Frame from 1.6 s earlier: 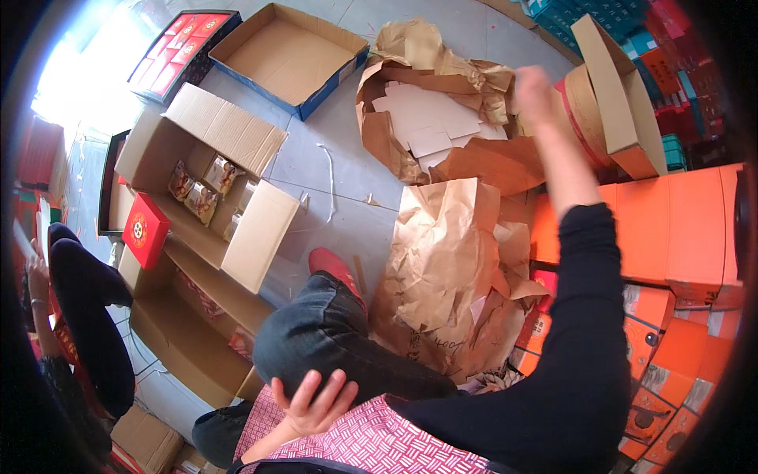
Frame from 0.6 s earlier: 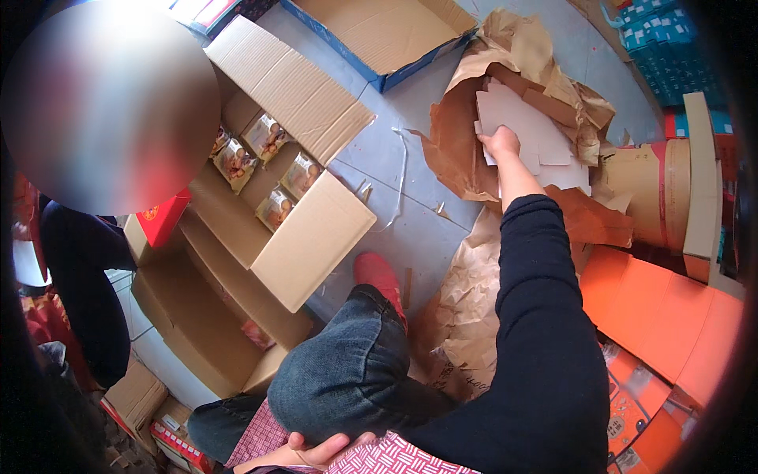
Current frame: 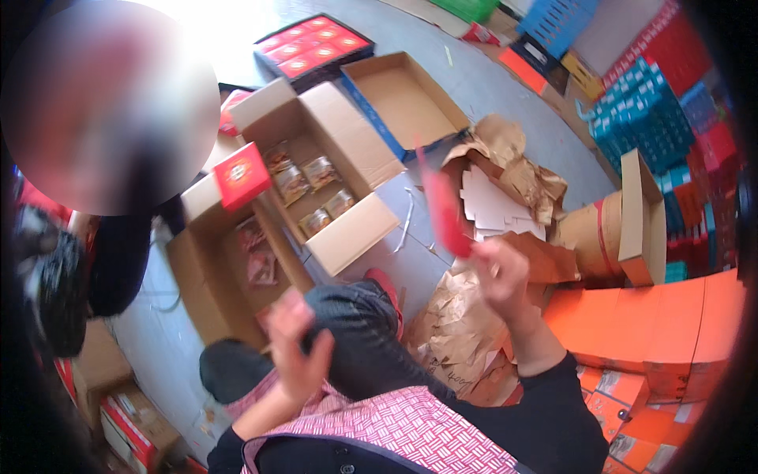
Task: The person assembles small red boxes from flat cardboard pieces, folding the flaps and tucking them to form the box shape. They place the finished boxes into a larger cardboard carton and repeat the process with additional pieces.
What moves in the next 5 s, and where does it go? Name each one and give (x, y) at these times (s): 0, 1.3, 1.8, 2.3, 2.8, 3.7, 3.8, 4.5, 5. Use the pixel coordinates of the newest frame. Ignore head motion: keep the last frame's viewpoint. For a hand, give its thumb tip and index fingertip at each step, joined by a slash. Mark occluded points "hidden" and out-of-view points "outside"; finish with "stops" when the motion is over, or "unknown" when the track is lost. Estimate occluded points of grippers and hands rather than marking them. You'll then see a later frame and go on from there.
red folding gift box: (443, 207) (261, 369) (231, 403) (281, 397) (303, 396) (310, 401) (312, 403) (308, 411) (309, 409)
left hand: (331, 339)/(314, 317) (297, 464)/(276, 450) (242, 472)/outside (243, 433)/(240, 419) (251, 417)/(253, 405) (256, 428)/(260, 416) (257, 435)/(261, 424) (247, 443)/(252, 436) (246, 442)/(250, 433)
right hand: (476, 256)/(475, 253) (266, 290)/(268, 275) (235, 312)/(240, 278) (261, 408)/(254, 398) (232, 400)/(251, 405) (244, 416)/(245, 409) (250, 422)/(247, 413) (252, 433)/(243, 422) (247, 432)/(243, 419)

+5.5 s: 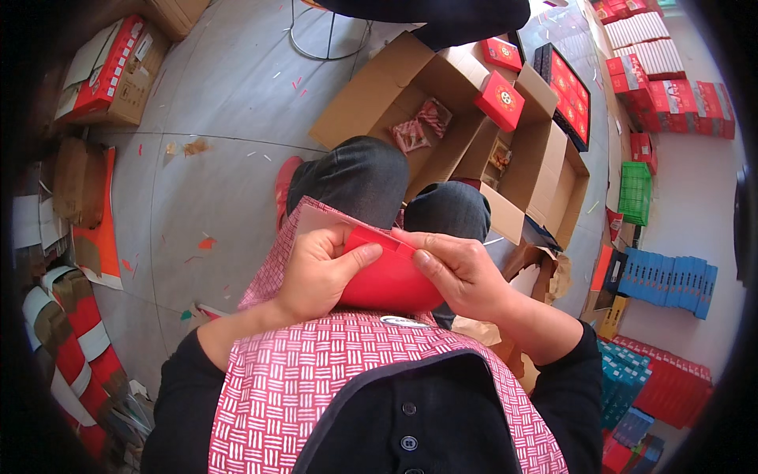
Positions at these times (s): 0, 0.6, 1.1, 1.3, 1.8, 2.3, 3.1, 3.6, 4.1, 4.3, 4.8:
red folding gift box: (385, 270) (384, 269) (383, 266) (390, 266) (388, 266) (386, 271) (384, 272) (382, 272) (389, 234) (399, 209) (379, 206)
left hand: (373, 245)/(380, 241) (370, 240)/(375, 239) (367, 236)/(372, 235) (370, 238)/(373, 236) (368, 239)/(372, 237) (369, 251)/(362, 237) (364, 248)/(361, 239) (363, 246)/(349, 226) (382, 207)/(366, 169) (337, 171)/(290, 131) (363, 178)/(347, 123)
right hand: (419, 255)/(398, 231) (424, 261)/(403, 228) (439, 261)/(412, 232) (446, 260)/(413, 229) (456, 256)/(411, 216) (450, 266)/(411, 225) (459, 266)/(406, 231) (445, 279)/(408, 235) (411, 256)/(400, 191) (429, 216)/(438, 150) (439, 201)/(446, 161)

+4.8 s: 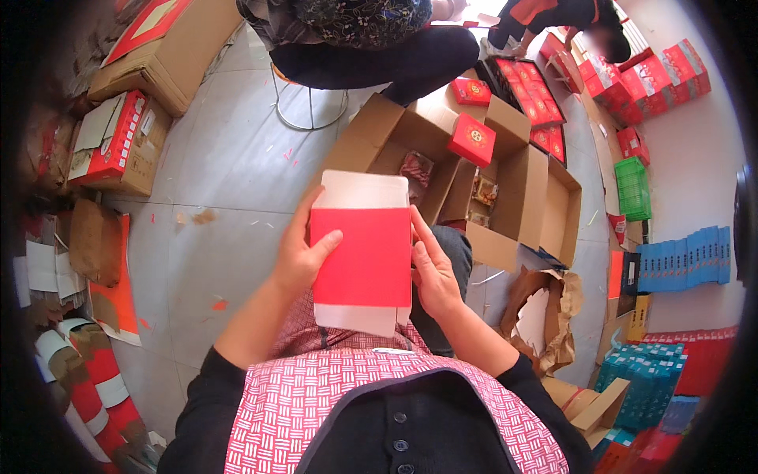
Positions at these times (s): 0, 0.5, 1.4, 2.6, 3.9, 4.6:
red folding gift box: (361, 255) (365, 260) (381, 286) (382, 290) (369, 298) (361, 298)
left hand: (344, 233)/(327, 188) (334, 226)/(338, 207) (355, 248)/(367, 236) (356, 250)/(362, 237) (382, 255)/(370, 247) (368, 252)/(357, 245)
right hand: (411, 243)/(415, 208) (405, 225)/(391, 221) (395, 238)/(386, 228) (387, 240)/(381, 234) (396, 242)/(396, 240) (390, 265)/(388, 241)

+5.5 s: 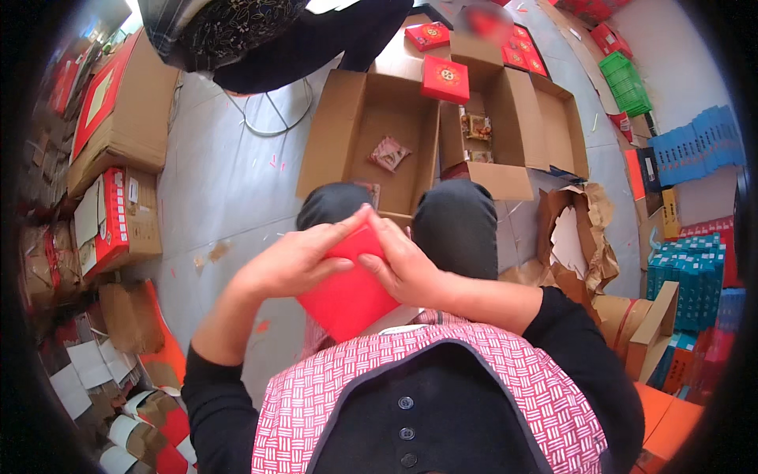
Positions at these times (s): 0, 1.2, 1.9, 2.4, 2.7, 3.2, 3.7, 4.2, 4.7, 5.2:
red folding gift box: (351, 282) (317, 104) (361, 129) (407, 327) (411, 304) (420, 291) (423, 287) (425, 289) (433, 291) (432, 297)
pink snack packet: (390, 153) (397, 93) (416, 163) (435, 255) (432, 248) hidden hidden hidden hidden hidden
left hand: (346, 262)/(363, 214) (264, 116)/(270, 107) (309, 160)/(303, 137) (363, 279)/(369, 252) (392, 278)/(384, 256) (409, 278)/(394, 248) (413, 279)/(393, 245) (408, 273)/(399, 266) (428, 269)/(422, 260) (457, 264)/(451, 255)
right hand: (367, 259)/(372, 207) (404, 99)/(410, 97) (487, 135)/(542, 89) (453, 296)/(467, 253) (462, 264)/(464, 239) (429, 240)/(422, 241) (431, 252)/(410, 230) (432, 239)/(423, 233) (461, 240)/(454, 231) (468, 244)/(462, 237)

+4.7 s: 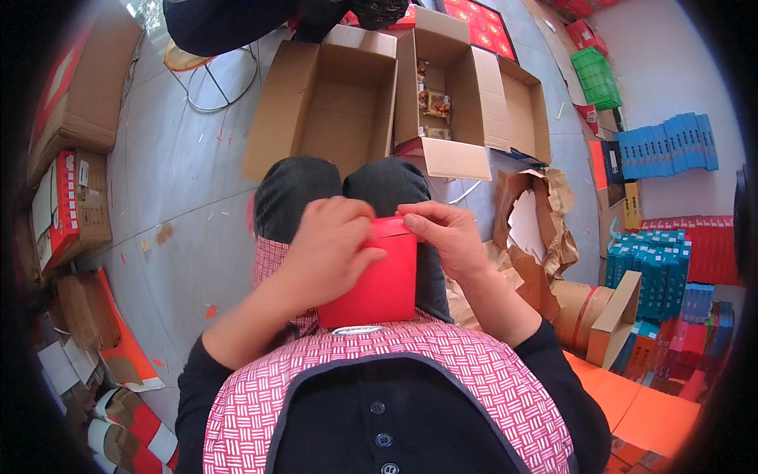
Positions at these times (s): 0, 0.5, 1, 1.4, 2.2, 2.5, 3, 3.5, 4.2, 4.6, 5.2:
red folding gift box: (374, 277) (373, 285) (363, 282) (348, 292) (370, 282) (358, 189) (430, 52) (415, 38) stops
flat red and white box blank: hidden hidden hidden hidden hidden hidden hidden hidden (361, 93) (391, 133) (520, 212)
left hand: (371, 251)/(364, 241) (404, 246)/(397, 236) (373, 248)/(373, 217) (358, 277)/(340, 243) (328, 238)/(325, 235) (291, 146)/(295, 148) (342, 126)/(345, 128) (345, 128)/(349, 131) (335, 201)/(331, 199) (356, 139)/(344, 139) (385, 154)/(388, 151)
right hand: (409, 219)/(402, 209) (417, 224)/(411, 216) (412, 244)/(410, 233) (408, 251)/(397, 244) (385, 248)/(387, 222) (375, 218)/(369, 200) (442, 70)/(434, 71) (435, 68)/(428, 79) (497, 220)/(504, 228) (478, 129)/(486, 125) (522, 275)/(525, 273)

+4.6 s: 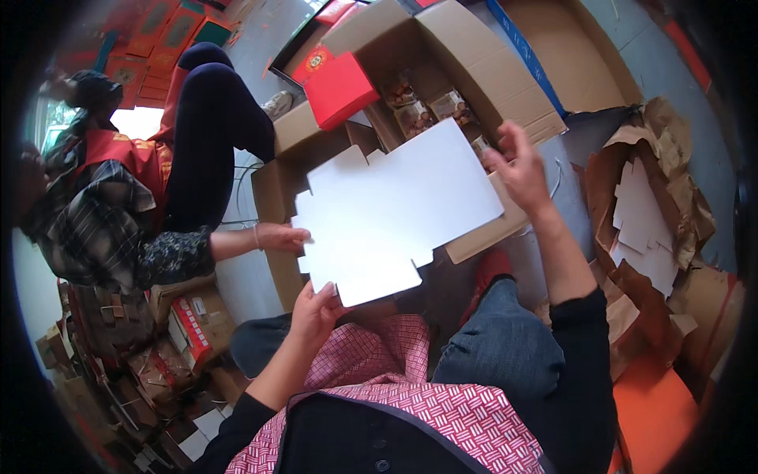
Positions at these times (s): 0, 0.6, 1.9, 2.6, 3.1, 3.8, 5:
flat red and white box blank: (397, 213) (617, 234) (579, 418) stops
flat red and white box blank: (641, 228) hidden (645, 224) (646, 224) (536, 400) (285, 431) (204, 177)
left hand: (325, 284)/(330, 272) (354, 292)/(364, 278) (376, 310)/(381, 308) (386, 314)/(390, 310) (323, 367)/(302, 347) (307, 425)/(306, 426) (140, 202)/(145, 193)
right hand: (497, 151)/(512, 129) (620, 335)/(627, 329) (612, 213)/(632, 219) (628, 226)/(629, 228) (565, 439)/(557, 442) (347, 465)/(341, 455) (601, 312)/(603, 304)

